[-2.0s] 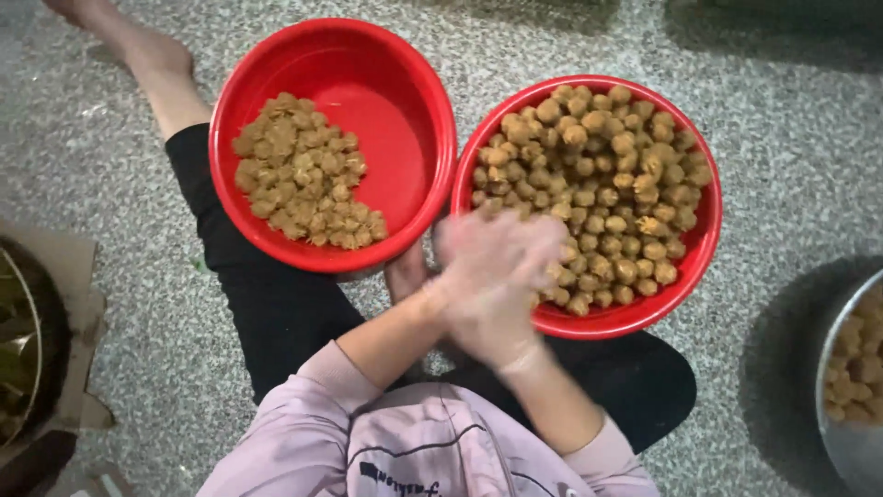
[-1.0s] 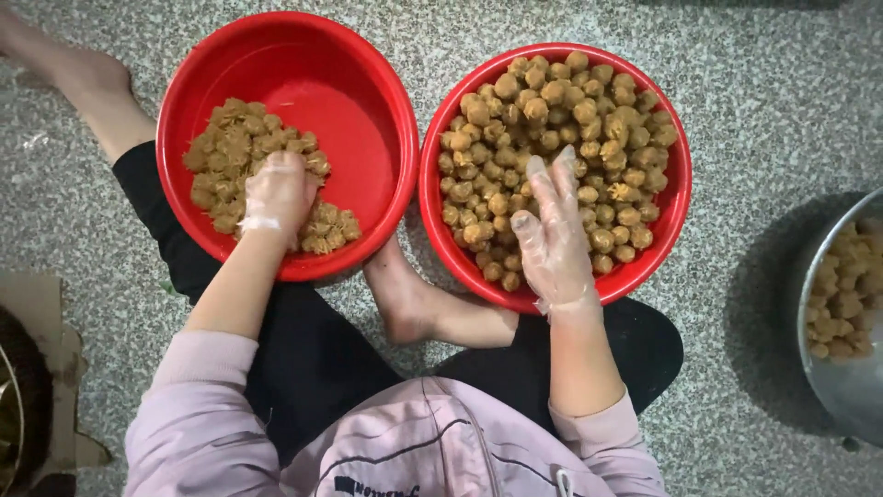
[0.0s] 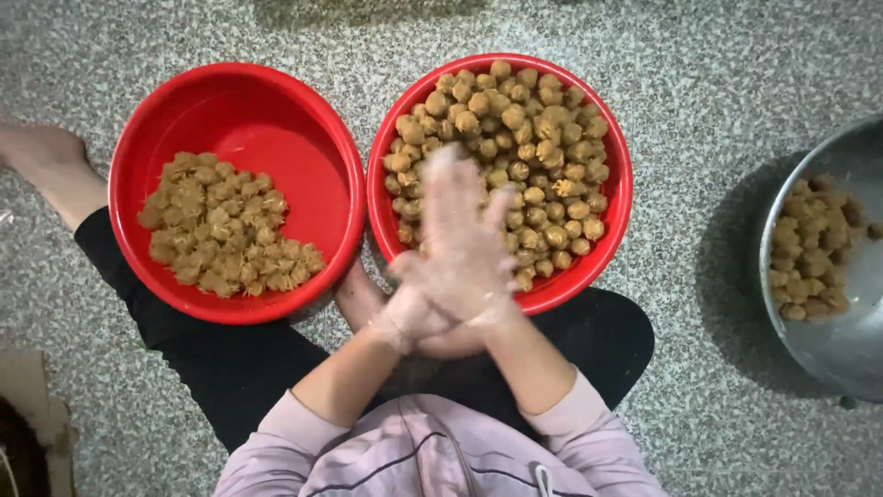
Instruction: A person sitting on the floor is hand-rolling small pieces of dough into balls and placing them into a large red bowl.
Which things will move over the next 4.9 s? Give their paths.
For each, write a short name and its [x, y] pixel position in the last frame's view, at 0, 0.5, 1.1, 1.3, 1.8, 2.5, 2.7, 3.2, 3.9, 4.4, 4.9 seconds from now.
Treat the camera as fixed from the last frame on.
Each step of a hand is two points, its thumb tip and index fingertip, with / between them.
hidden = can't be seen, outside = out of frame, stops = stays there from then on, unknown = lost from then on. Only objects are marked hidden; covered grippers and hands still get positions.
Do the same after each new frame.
left hand: [416, 274]/[430, 220] [348, 196]/[416, 169] [409, 222]/[446, 209] [344, 195]/[377, 172] [326, 254]/[320, 251] [353, 270]/[357, 241] [416, 313]/[416, 290] [387, 218]/[436, 210] [352, 253]/[427, 187] [287, 185]/[300, 182] [311, 260]/[298, 257]
right hand: [376, 298]/[397, 208] [344, 318]/[353, 223] [464, 232]/[527, 141] [492, 219]/[549, 142] [482, 207]/[501, 157] [426, 244]/[441, 180] [394, 297]/[400, 197] [350, 355]/[346, 258] [354, 336]/[355, 247] [570, 196]/[591, 147] [538, 194]/[546, 157]

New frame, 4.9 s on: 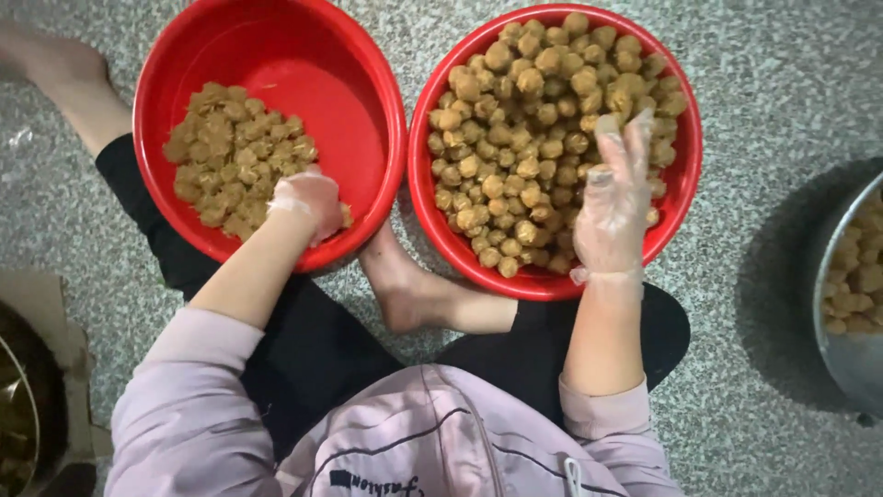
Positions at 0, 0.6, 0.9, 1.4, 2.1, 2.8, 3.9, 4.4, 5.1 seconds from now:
small brown dough ball: hidden [406, 187] [508, 227] hidden hidden hidden hidden hidden hidden
left hand: [332, 217]/[319, 213] [407, 200]/[416, 175] [511, 195]/[531, 183] [447, 170]/[496, 131] [445, 233]/[498, 181] [347, 113]/[347, 97] [454, 186]/[494, 190] [454, 207]/[517, 215] [340, 138]/[320, 111]
right hand: [594, 168]/[606, 127] [527, 181]/[512, 129] [547, 206]/[546, 111] [453, 213]/[510, 131] [487, 206]/[532, 143] [673, 179]/[694, 111] [462, 263]/[510, 153] [422, 245]/[436, 184] [647, 164]/[695, 109]

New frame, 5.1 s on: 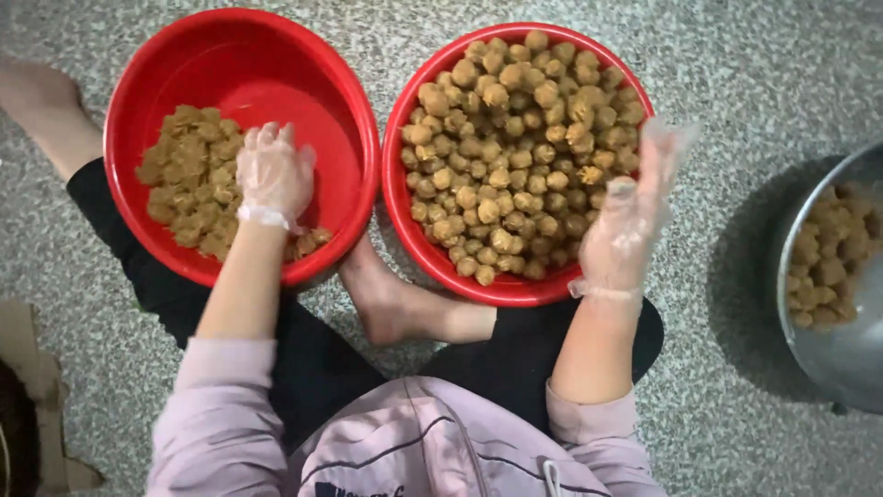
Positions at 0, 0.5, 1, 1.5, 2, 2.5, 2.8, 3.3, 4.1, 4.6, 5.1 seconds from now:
left hand: [318, 153]/[297, 127] [300, 176]/[302, 172] [300, 179]/[294, 165] [421, 202]/[472, 206] [400, 313]/[401, 200] [474, 237]/[486, 183] [452, 201]/[472, 203] [363, 155]/[354, 134] [287, 154]/[281, 136] [443, 209]/[447, 195] [399, 180]/[468, 161]
right hand: [611, 171]/[652, 117] [579, 184]/[592, 142] [559, 189]/[569, 149] [422, 299]/[444, 173] [407, 270]/[453, 167] [416, 293]/[461, 166] [436, 245]/[479, 162] [528, 216]/[604, 135] [553, 181]/[595, 124] [478, 277]/[486, 155] [386, 322]/[411, 192]

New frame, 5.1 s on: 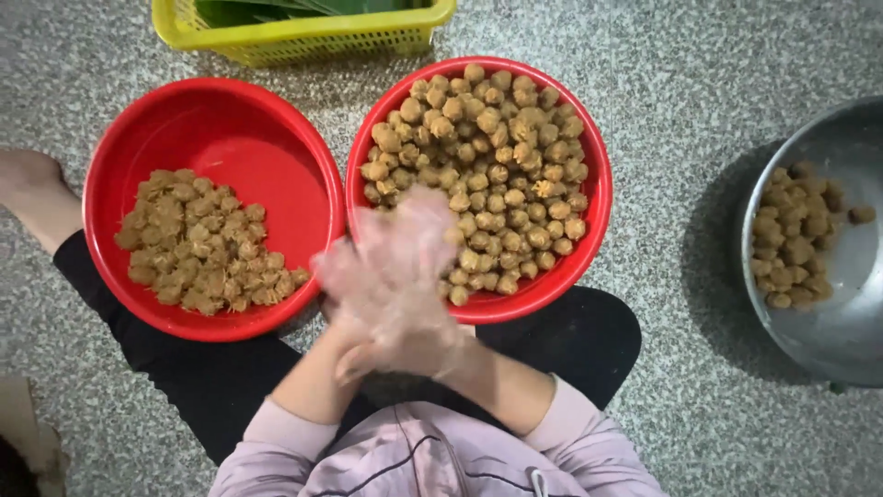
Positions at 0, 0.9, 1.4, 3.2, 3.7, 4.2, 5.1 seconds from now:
small brown dough ball: [403, 261] [385, 245] hidden hidden hidden hidden hidden
left hand: [349, 217]/[415, 193] [290, 222]/[359, 190] [284, 227]/[282, 215] [376, 257]/[362, 245] [393, 226]/[416, 184] [233, 178]/[273, 155] [256, 226]/[259, 229]
right hand: [339, 353]/[352, 228] [404, 235]/[405, 134] [557, 194]/[533, 137] [370, 283]/[390, 203] [366, 327]/[362, 262] [528, 196]/[567, 128] [486, 198]/[498, 150]

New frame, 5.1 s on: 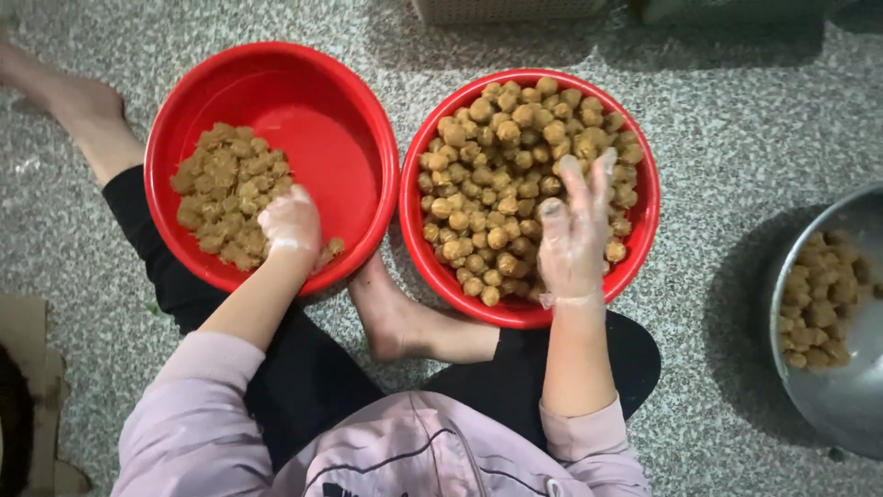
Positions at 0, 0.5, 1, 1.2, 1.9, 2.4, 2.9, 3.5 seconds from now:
left hand: [300, 197]/[300, 201] [315, 207]/[317, 206] [426, 231]/[447, 200] [488, 227]/[508, 198] [500, 222]/[502, 203] [398, 203]/[445, 190] [322, 152]/[325, 131] [314, 265]/[326, 259]
right hand: [547, 203]/[565, 159] [532, 208]/[562, 160] [491, 255]/[517, 173] [493, 247]/[546, 158] [423, 301]/[441, 205] [383, 295]/[401, 217] [605, 208]/[650, 160] [569, 215]/[584, 174]

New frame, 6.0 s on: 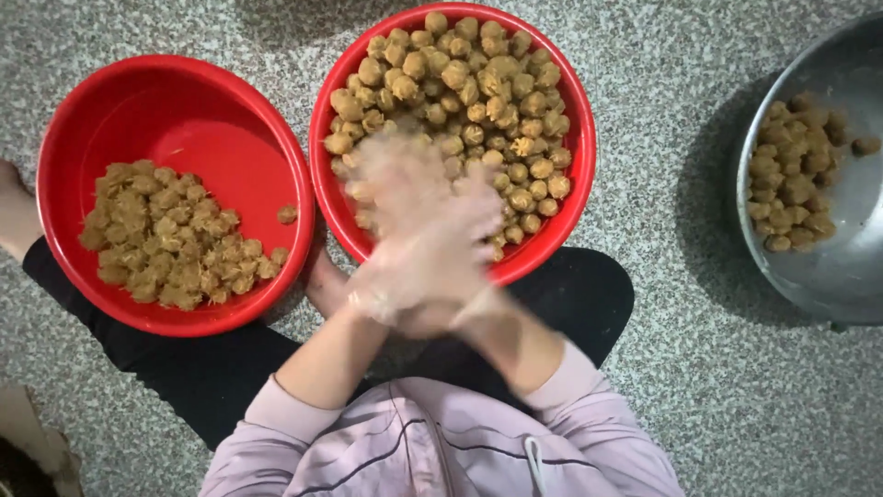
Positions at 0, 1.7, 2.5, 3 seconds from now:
small brown dough ball: [287, 214] hidden hidden [476, 199]
left hand: [396, 219]/[454, 182] [334, 175]/[400, 158] [326, 238]/[357, 188] [416, 186]/[469, 169]
right hand: [393, 231]/[407, 209] [333, 334]/[323, 302] [357, 262]/[378, 170] [585, 143]/[643, 58]

